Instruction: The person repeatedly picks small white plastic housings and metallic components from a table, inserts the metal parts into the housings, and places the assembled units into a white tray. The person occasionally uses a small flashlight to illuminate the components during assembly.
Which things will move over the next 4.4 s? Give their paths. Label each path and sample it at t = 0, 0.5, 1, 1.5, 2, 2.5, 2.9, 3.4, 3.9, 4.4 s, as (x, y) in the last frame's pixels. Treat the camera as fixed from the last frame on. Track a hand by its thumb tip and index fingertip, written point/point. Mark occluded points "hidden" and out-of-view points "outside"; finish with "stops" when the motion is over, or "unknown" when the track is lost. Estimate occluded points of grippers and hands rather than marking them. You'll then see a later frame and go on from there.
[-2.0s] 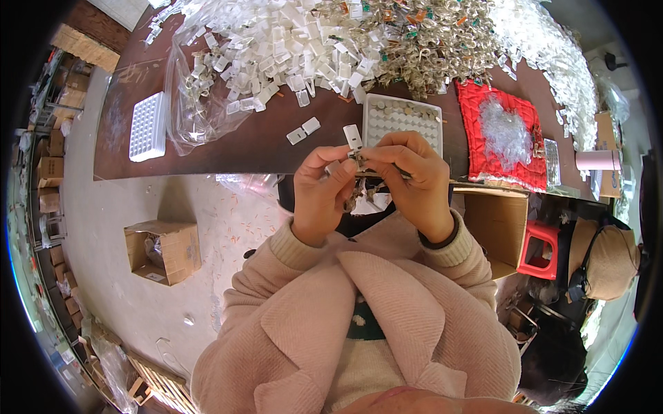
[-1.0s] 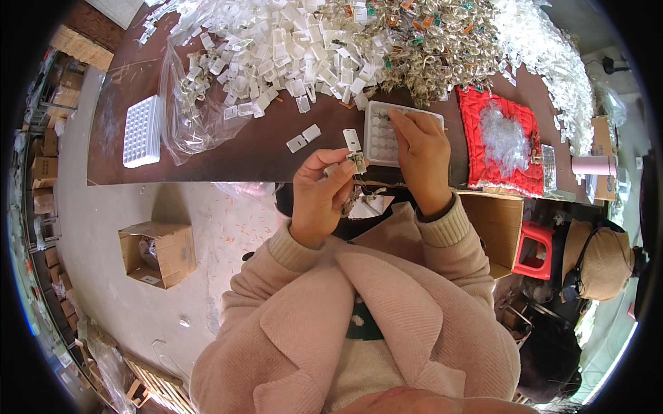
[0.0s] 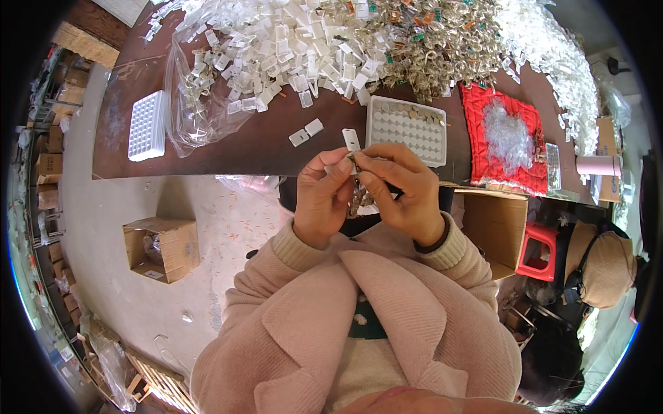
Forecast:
white hinged plastic housing with LED wire: (353, 151) (370, 168) (363, 177) (384, 183) (401, 183) (413, 194) (395, 193) (324, 188) (283, 176) (290, 173)
white hinged plastic housing: (306, 132) (306, 132) (306, 132) (306, 132) (306, 132) (306, 132) (306, 132) (306, 132) (296, 147) (304, 158)
left hand: (342, 162)/(342, 152) (352, 175)/(358, 163) (349, 175)/(362, 161) (367, 177)/(380, 176) (390, 183)/(399, 170) (398, 194)/(403, 181) (383, 194)/(387, 181) (305, 184)/(313, 172) (289, 167)/(291, 159) (306, 167)/(312, 158)
right hand: (366, 173)/(362, 158) (376, 155)/(372, 147) (376, 187)/(375, 181) (401, 204)/(399, 186) (495, 164)/(499, 159) (432, 191)/(434, 187) (410, 188)/(411, 184) (345, 178)/(339, 174) (313, 156)/(304, 124) (352, 68)/(353, 57)

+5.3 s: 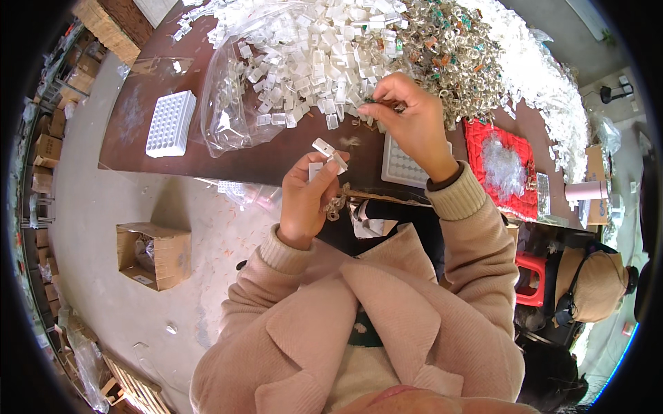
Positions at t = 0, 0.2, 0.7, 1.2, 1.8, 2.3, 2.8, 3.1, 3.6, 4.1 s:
white hinged plastic housing with LED wire: (315, 171) (316, 169) (326, 192) (332, 207) (335, 217) (332, 209) (334, 212) (334, 208) stops
white hinged plastic housing: (330, 154) (330, 154) (345, 176) (350, 200) (355, 210) (350, 197) (353, 198) (355, 190) (350, 181) (353, 181)
LED wire bundle with small circuit board: (378, 105) (375, 119) (372, 157) (368, 199) (371, 204) (380, 208) (375, 210) (372, 207) (369, 210) (366, 221)
LED wire bundle with small circuit board: (350, 142) (343, 144) (325, 150) stops
left hand: (332, 162)/(333, 157) (330, 159)/(337, 158) (348, 190)/(347, 172) (352, 212)/(357, 192) (359, 226)/(358, 205) (353, 210)/(353, 190) (359, 216)/(351, 194) (357, 210)/(344, 192) (351, 201)/(339, 189) (351, 201)/(341, 190)
right hand: (362, 105)/(376, 94) (359, 128)/(364, 114) (368, 184)/(364, 173) (385, 214)/(379, 197) (380, 211)/(385, 195) (382, 209)/(385, 200) (373, 217)/(371, 206) (373, 216)/(371, 202) (367, 209)/(373, 189) (368, 206)/(381, 196)

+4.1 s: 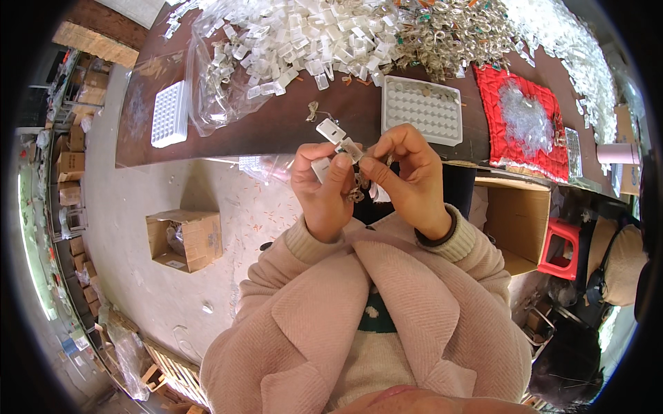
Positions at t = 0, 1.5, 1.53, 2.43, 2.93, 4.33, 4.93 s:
white hinged plastic housing with LED wire: (320, 169) (364, 152) (363, 153) (363, 154) (357, 147) (359, 155) (356, 157)
white hinged plastic housing: (341, 140) (390, 131) (389, 131) (391, 149) (385, 132) (388, 140) (385, 141)
LED wire bundle with small circuit board: (359, 182) (398, 164) (398, 165) (395, 174) (394, 167) (394, 172) (394, 175)
left hand: (341, 161)/(329, 150) (382, 148)/(379, 136) (383, 149)/(379, 137) (379, 150)/(379, 143) (373, 141)/(373, 134) (375, 147)/(376, 142) (371, 152)/(372, 146)
right hand: (360, 165)/(374, 152) (406, 145)/(403, 133) (406, 146)/(403, 134) (405, 150)/(401, 138) (415, 138)/(408, 123) (405, 144)/(401, 138) (401, 149)/(397, 145)

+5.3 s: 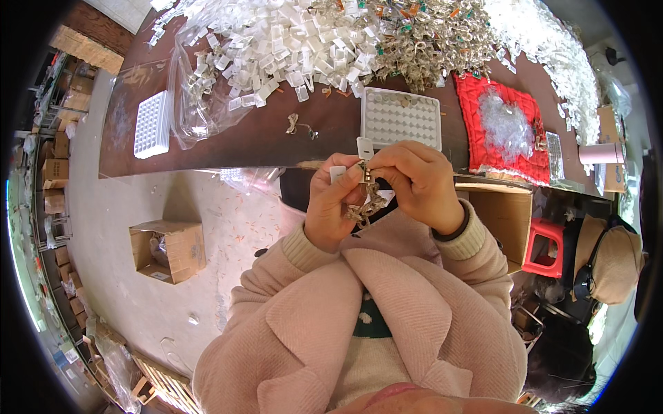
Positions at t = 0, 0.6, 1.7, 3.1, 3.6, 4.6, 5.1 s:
white hinged plastic housing with LED wire: (338, 174) (333, 169) (333, 169) (326, 162) stops
white hinged plastic housing: (367, 160) (359, 152) (360, 153) (349, 145) (348, 148) (351, 147) (355, 150)
LED wire bundle with small circuit board: (372, 190) (369, 183) (366, 186) (359, 181) (358, 181) (362, 181) (363, 184)
left hand: (352, 169)/(353, 162) (348, 163)/(347, 155) (352, 163)/(349, 155) (338, 151)/(339, 146) (340, 160)/(337, 153) stops
right hand: (381, 172)/(378, 163) (374, 158)/(372, 150) (367, 170)/(374, 159) (365, 154)/(364, 144) (364, 168)/(358, 154) (376, 158)/(376, 143) (367, 164)/(369, 149)

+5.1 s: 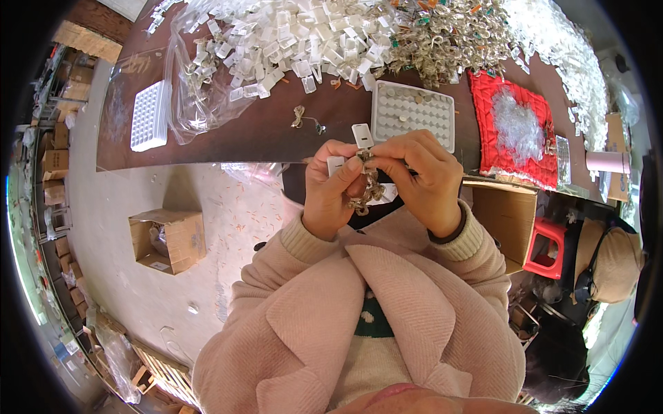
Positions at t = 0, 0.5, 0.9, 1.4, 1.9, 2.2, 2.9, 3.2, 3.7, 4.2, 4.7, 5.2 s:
white hinged plastic housing with LED wire: (336, 165) (333, 159) (335, 158) (332, 161) (328, 159) (334, 167) (334, 169) (351, 174) (381, 179) (382, 177) (380, 181) (380, 186)
white hinged plastic housing: (366, 148) (361, 143) (363, 141) (361, 146) (356, 146) (367, 156) (358, 163) (377, 169) (409, 180) (408, 179) (409, 183) (415, 191)
LED wire bundle with small circuit board: (373, 184) (371, 181) (371, 179) (370, 181) (362, 188) (367, 198) (370, 202) (384, 209) (413, 212) (411, 210) (415, 215) (414, 222)
silver button battery: (403, 118) (404, 118) (377, 142) hidden hidden hidden hidden hidden hidden hidden hidden hidden
left hand: (351, 161)/(351, 152) (349, 154)/(348, 148) (350, 153)/(349, 145) (350, 156)/(348, 152) (346, 153)/(345, 149) (350, 163)/(351, 157) (342, 160)/(353, 159) (362, 163)/(364, 161) (398, 175)/(395, 169) (399, 174)/(398, 168) (397, 180)/(395, 172) (405, 186)/(403, 176)
right hand: (378, 163)/(381, 148) (409, 127)/(409, 112) (391, 142)/(391, 134) (381, 164)/(373, 152) (372, 174)/(368, 150) (371, 141)/(364, 136) (370, 172)/(368, 165) (391, 184)/(387, 171) (464, 174)/(465, 164) (497, 149)/(501, 146) (507, 152)/(506, 147) (433, 201)/(435, 182)

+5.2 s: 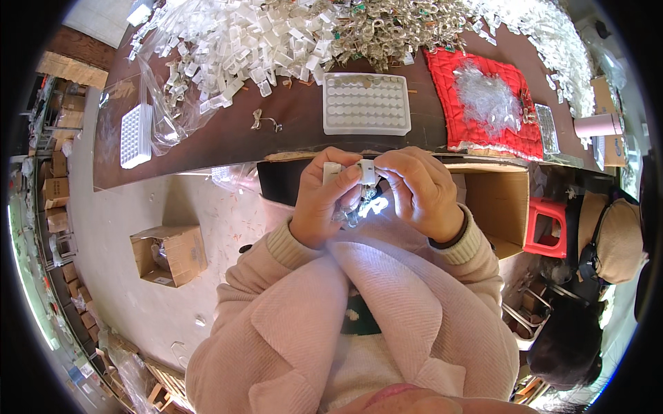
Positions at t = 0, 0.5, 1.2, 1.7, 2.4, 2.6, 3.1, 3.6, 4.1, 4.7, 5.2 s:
LED wire bundle with small circuit board: (261, 119) (261, 119) (261, 119) (275, 127) (332, 178) (332, 178) (330, 169) (328, 165) (333, 161) (344, 143) (345, 156)
white hinged plastic housing: (263, 85) (263, 85) (263, 85) (263, 85) (263, 85) (263, 85) (263, 85) (263, 85) (263, 85) (265, 87) (324, 133)
left hand: (356, 169)/(355, 160) (345, 174)/(343, 165) (206, 50)/(194, 36) (277, 132)/(279, 114) (315, 166)/(322, 151) (314, 168)/(322, 153) (325, 176)/(326, 158) (315, 168)/(319, 153) (316, 169)/(321, 155) (269, 94)/(263, 88) (318, 154)/(311, 144)
right hand: (388, 180)/(381, 158) (379, 174)/(372, 167) (367, 173)/(363, 160) (356, 174)/(353, 158) (341, 166)/(325, 150) (339, 167)/(329, 148) (342, 169)/(339, 155) (334, 169)/(328, 150) (341, 168)/(336, 150) (353, 154)/(350, 140) (354, 164)/(351, 150)

